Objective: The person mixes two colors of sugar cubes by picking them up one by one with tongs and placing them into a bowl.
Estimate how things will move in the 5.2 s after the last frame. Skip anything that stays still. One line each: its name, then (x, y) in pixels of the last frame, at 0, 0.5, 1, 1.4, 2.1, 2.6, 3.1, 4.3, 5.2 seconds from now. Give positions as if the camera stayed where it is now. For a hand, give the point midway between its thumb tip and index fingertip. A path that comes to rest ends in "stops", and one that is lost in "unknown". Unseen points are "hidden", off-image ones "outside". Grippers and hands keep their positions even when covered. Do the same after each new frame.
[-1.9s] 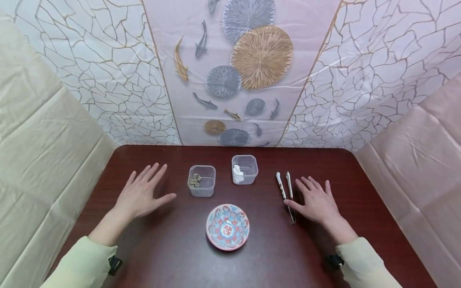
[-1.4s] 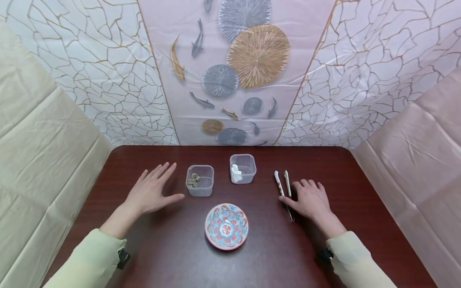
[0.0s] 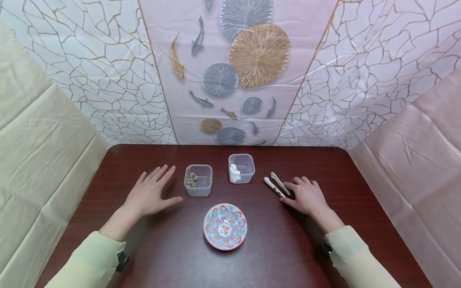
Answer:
white-tipped metal tongs: (283, 190) (282, 191) (280, 193) (280, 193) (278, 191) (279, 184) (281, 179) (268, 178) (245, 175)
right hand: (286, 190) (284, 191) (284, 190) (283, 193) (280, 191) (281, 184) (282, 182) (267, 182) (251, 179)

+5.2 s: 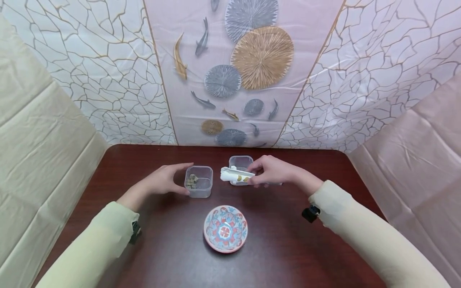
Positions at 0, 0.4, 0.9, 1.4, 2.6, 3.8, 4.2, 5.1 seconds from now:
white-tipped metal tongs: (246, 177) (232, 174) (219, 170) (209, 173) (205, 180) (225, 173) (235, 186) (234, 215)
brown sugar cube: hidden hidden hidden hidden hidden (205, 178) (214, 191) (215, 222)
right hand: (252, 181) (241, 177) (227, 171) (222, 173) (214, 178) (236, 176) (247, 188) (249, 215)

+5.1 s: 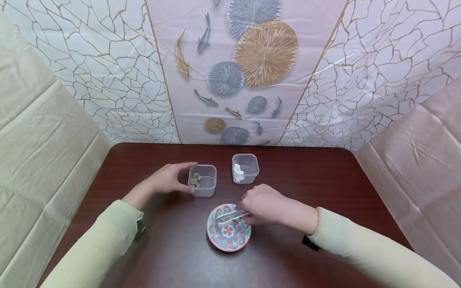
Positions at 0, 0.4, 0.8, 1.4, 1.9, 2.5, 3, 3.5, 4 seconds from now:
white-tipped metal tongs: (238, 214) (238, 216) (236, 194) (222, 172) (213, 172) (211, 174) (209, 178) stops
brown sugar cube: (218, 221) (230, 226) stops
right hand: (252, 215) (252, 215) (248, 196) (232, 175) (223, 174) (221, 175) (219, 175) stops

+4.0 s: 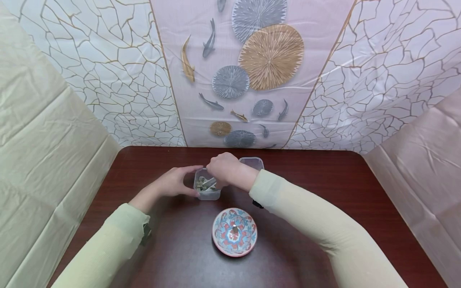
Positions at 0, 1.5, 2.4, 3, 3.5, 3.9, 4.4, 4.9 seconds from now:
white-tipped metal tongs: (213, 182) (212, 179) (212, 177) (211, 177) (208, 180) (208, 178) stops
right hand: (221, 180) (219, 177) (221, 175) (220, 174) (218, 174) (219, 173) stops

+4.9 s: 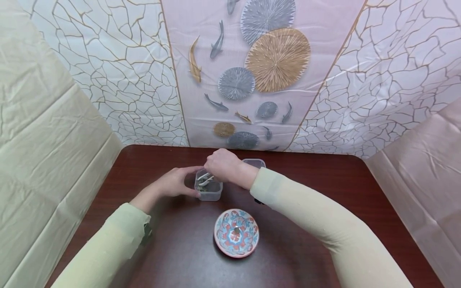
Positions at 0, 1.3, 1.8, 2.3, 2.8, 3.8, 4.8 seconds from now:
white-tipped metal tongs: (210, 177) (238, 183) (252, 215) (248, 217) (238, 188) (215, 177) (209, 177)
brown sugar cube: (201, 182) (218, 189) (233, 221) (229, 229) stops
right hand: (219, 172) (250, 184) (269, 213) (260, 217) (249, 190) (224, 176) (217, 172)

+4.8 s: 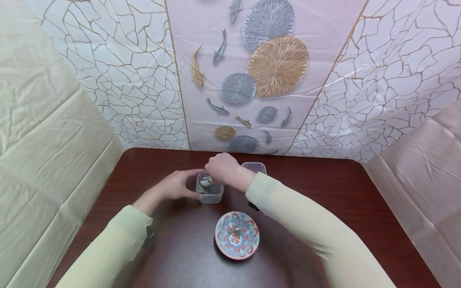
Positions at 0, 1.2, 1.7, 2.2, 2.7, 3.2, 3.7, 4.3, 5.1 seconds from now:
white-tipped metal tongs: (210, 179) (236, 189) (246, 214) (245, 218) (237, 190) (221, 175) (216, 179) (214, 177) (216, 175)
brown sugar cube: (203, 182) (216, 196) (227, 224) (229, 240) stops
right hand: (218, 175) (248, 189) (259, 211) (258, 215) (248, 191) (231, 176) (224, 179) stops

